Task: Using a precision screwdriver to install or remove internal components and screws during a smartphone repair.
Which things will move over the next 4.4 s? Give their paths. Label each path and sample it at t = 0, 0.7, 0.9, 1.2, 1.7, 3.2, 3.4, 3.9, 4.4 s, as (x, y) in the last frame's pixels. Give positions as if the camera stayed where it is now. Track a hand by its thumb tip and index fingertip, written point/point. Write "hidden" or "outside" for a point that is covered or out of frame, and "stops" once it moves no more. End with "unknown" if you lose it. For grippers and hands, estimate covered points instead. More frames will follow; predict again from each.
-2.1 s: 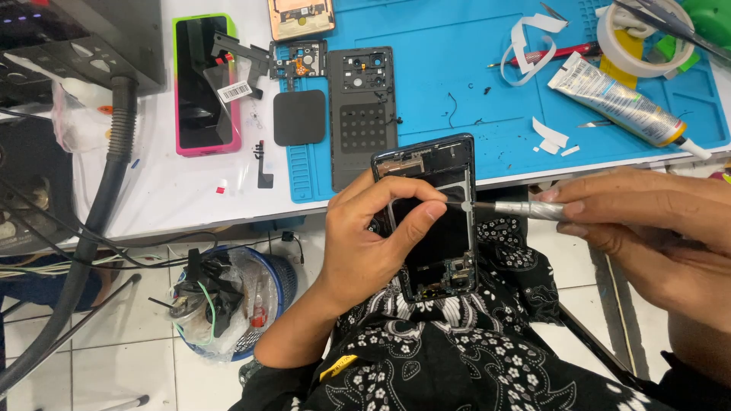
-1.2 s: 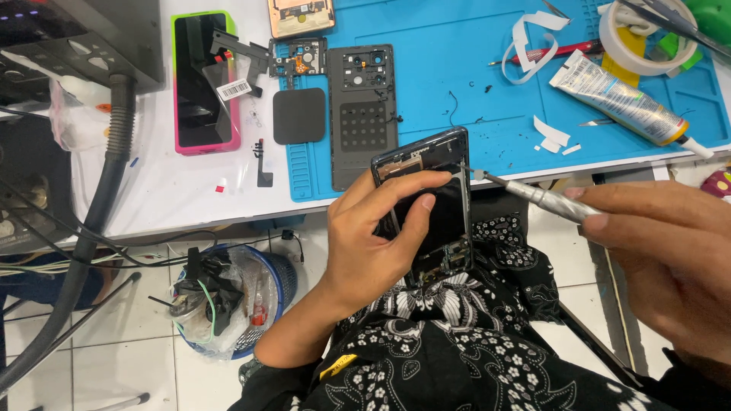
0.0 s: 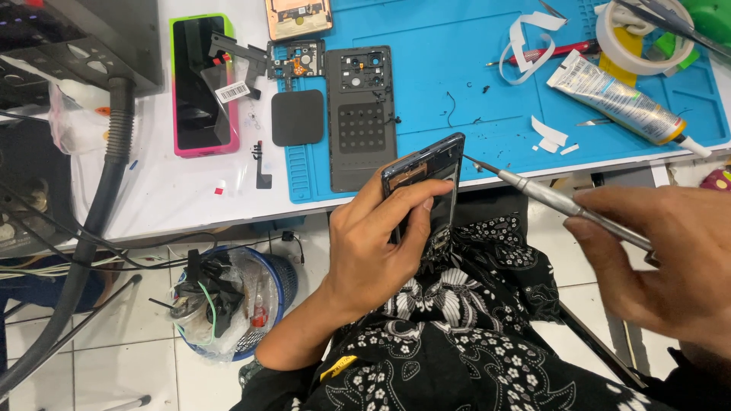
opened smartphone with exposed internals: (427, 209) (432, 209) (432, 210) (432, 210) (431, 210) (449, 233) (448, 231) (441, 220) (437, 219)
silver precision screwdriver: (562, 203) (560, 201) (561, 201) (564, 203) (555, 205) (563, 214) (558, 216) (566, 213) (561, 219)
left hand: (420, 198)/(446, 185) (428, 197)/(451, 185) (427, 199)/(451, 187) (427, 198)/(452, 186) (428, 198)/(452, 186) (458, 227)/(465, 216) (458, 231)/(458, 222) (438, 211)/(440, 207) (435, 206)/(437, 199)
right hand: (574, 226)/(582, 192) (553, 222)/(583, 219) (557, 215)/(574, 195) (553, 215)/(568, 184) (542, 234)/(562, 199) (552, 204)/(560, 241) (551, 213)/(556, 247) (573, 207)/(569, 227) (562, 236)/(563, 204)

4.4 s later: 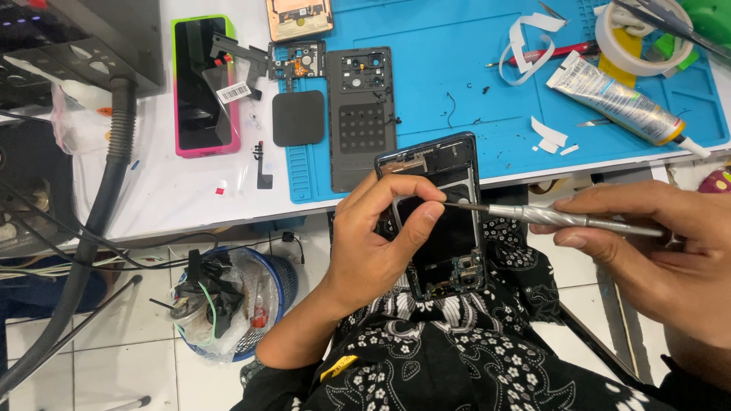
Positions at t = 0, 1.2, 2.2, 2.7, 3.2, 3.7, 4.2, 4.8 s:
opened smartphone with exposed internals: (436, 218) (435, 211) (436, 216) (439, 216) (444, 218) (434, 208) (388, 139) (418, 129)
silver precision screwdriver: (560, 219) (505, 229) (512, 228) (513, 234) (511, 241) (528, 223) (633, 162) (563, 188)
left hand: (435, 206)/(436, 199) (429, 202)/(393, 126) (431, 200)/(403, 127) (437, 199)/(408, 128) (436, 206)/(419, 130) (425, 192)/(378, 114) (349, 127)/(265, 67) (347, 148)/(320, 105)
right hand: (561, 235)/(562, 204) (532, 233)/(513, 229) (509, 253)/(531, 234) (490, 267)/(499, 204) (497, 262)/(516, 224) (538, 256)/(537, 217) (577, 165)/(556, 166) (498, 192)/(487, 155)

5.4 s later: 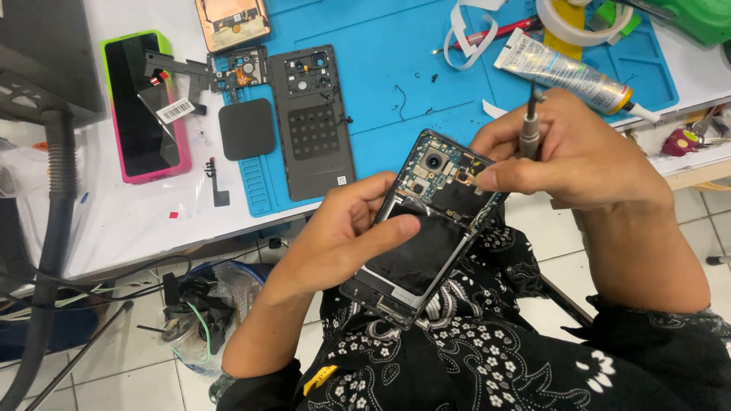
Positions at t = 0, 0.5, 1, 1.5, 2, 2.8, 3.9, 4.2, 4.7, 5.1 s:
opened smartphone with exposed internals: (425, 228) (429, 228) (404, 172) (406, 172) (466, 114) (487, 109) (482, 126) (469, 130) (459, 128) (464, 122)
silver precision screwdriver: (529, 135) (526, 137) (496, 174) (492, 167) (532, 158) (538, 171) (527, 195) (521, 196) (512, 192) (525, 177)
left hand: (418, 220)/(433, 199) (443, 231)/(439, 178) (426, 192)/(388, 122) (424, 184)/(388, 110) (406, 174)/(396, 132) (461, 177)/(420, 123) (455, 134)/(449, 95) (445, 135)/(438, 106) (449, 156)/(414, 131) (408, 214)/(391, 121)
right hand: (475, 181)/(473, 174) (471, 177)/(463, 176) (437, 207)/(443, 172) (447, 173)/(456, 172) (484, 144)/(486, 105) (499, 147)/(519, 100) (491, 176)/(510, 120) (484, 177)/(496, 129) (474, 173)/(488, 128) (487, 154)/(490, 119)

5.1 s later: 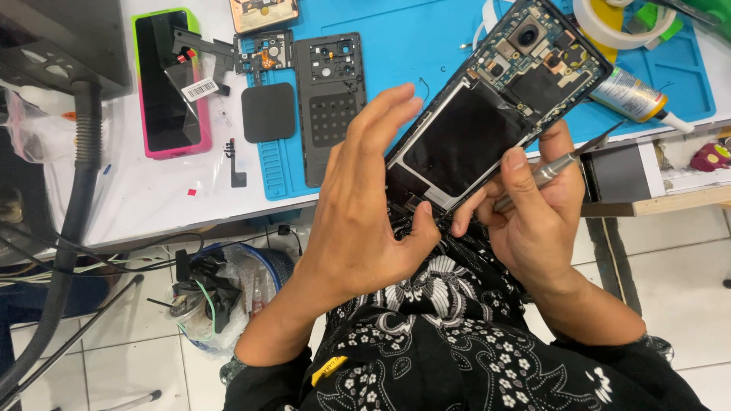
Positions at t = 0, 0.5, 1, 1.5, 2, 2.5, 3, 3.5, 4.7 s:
opened smartphone with exposed internals: (489, 114) (503, 111) (463, 128) (423, 113) (431, 113) (426, 112) (432, 111) (432, 110) (454, 129)
silver precision screwdriver: (546, 175) (557, 181) (533, 174) (510, 152) (480, 178) (485, 180) (485, 211) (485, 245) (482, 258)
left hand: (424, 204)/(416, 107) (418, 175)/(404, 147) (426, 196)/(421, 153) (405, 190)/(390, 151) (413, 191)/(396, 153) (414, 192)/(391, 149) (420, 189)/(393, 144) (406, 183)/(392, 140) (420, 203)/(410, 152)
right hand: (509, 149)/(515, 113) (519, 152)/(534, 112) (489, 156)/(487, 113) (508, 163)/(486, 149) (478, 190)/(465, 175) (448, 205)/(498, 201) (463, 181)/(524, 212) (466, 189)/(463, 180) (464, 201)/(452, 185)

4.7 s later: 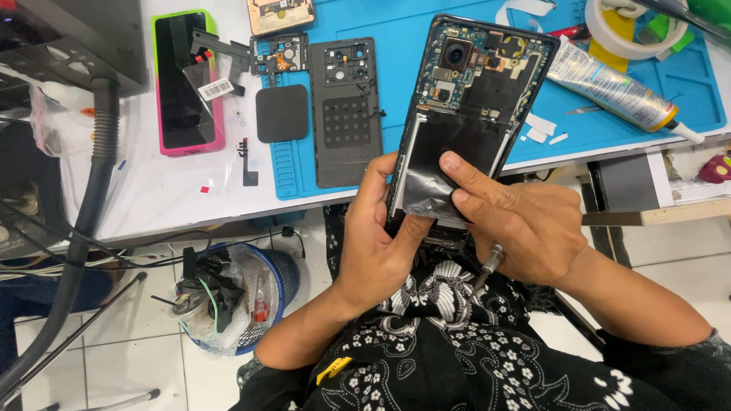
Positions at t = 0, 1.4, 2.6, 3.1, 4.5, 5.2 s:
opened smartphone with exposed internals: (466, 135) (446, 144) (456, 153) (462, 161) (222, 195) (231, 204)
silver precision screwdriver: (491, 263) (610, 172) (563, 144) (556, 159) (383, 20) (304, 20)
left hand: (431, 207)/(421, 157) (399, 193)/(400, 161) (435, 211)/(411, 170) (442, 219)/(416, 177) (221, 200)/(210, 170) (230, 207)/(222, 174)
right hand: (474, 206)/(462, 190) (534, 140)/(557, 105) (494, 129)/(495, 146) (491, 134)/(493, 135) (347, 56)/(347, 53) (299, 65)/(310, 36)

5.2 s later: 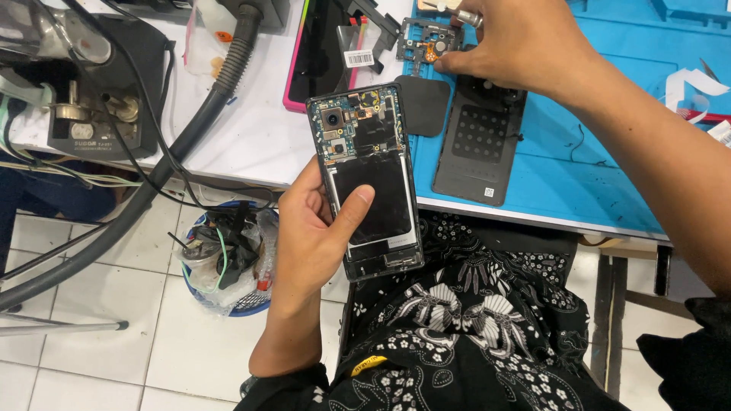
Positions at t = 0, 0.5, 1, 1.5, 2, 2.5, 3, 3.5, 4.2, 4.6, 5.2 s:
opened smartphone with exposed internals: (365, 183) (367, 188) (436, 199) (497, 235) (499, 239) (502, 247) (494, 253) (503, 254) (533, 263) (579, 269) (613, 259)
silver precision screwdriver: (468, 17) outside outside (595, 219) (560, 242) (554, 269) (551, 275) (632, 224) (643, 241) (680, 268) (706, 283)
black motherboard cover with charging coil pad: (425, 75) (434, 47) (598, 174) (508, 216) (504, 225) (508, 235) (500, 237) (510, 246) (539, 258) (585, 259) (613, 252)
left hand: (370, 186)/(362, 148) (371, 193)/(363, 152) (437, 205)/(430, 153) (461, 212)/(488, 174) (490, 221)/(504, 190) (479, 203)/(502, 210) (470, 207)/(479, 222) (481, 213)/(476, 242) (515, 209)/(482, 240) (565, 214)/(539, 237) (601, 213)/(558, 244)
right hand: (442, 60)/(464, 35) (469, 30)/(524, 19) (625, 203)/(645, 104) (535, 199)/(565, 154) (531, 213)/(559, 158) (525, 236)/(540, 188) (516, 233)/(542, 192) (565, 204)/(560, 206) (587, 220)/(590, 251) (627, 239)/(634, 271) (655, 251)/(651, 278)

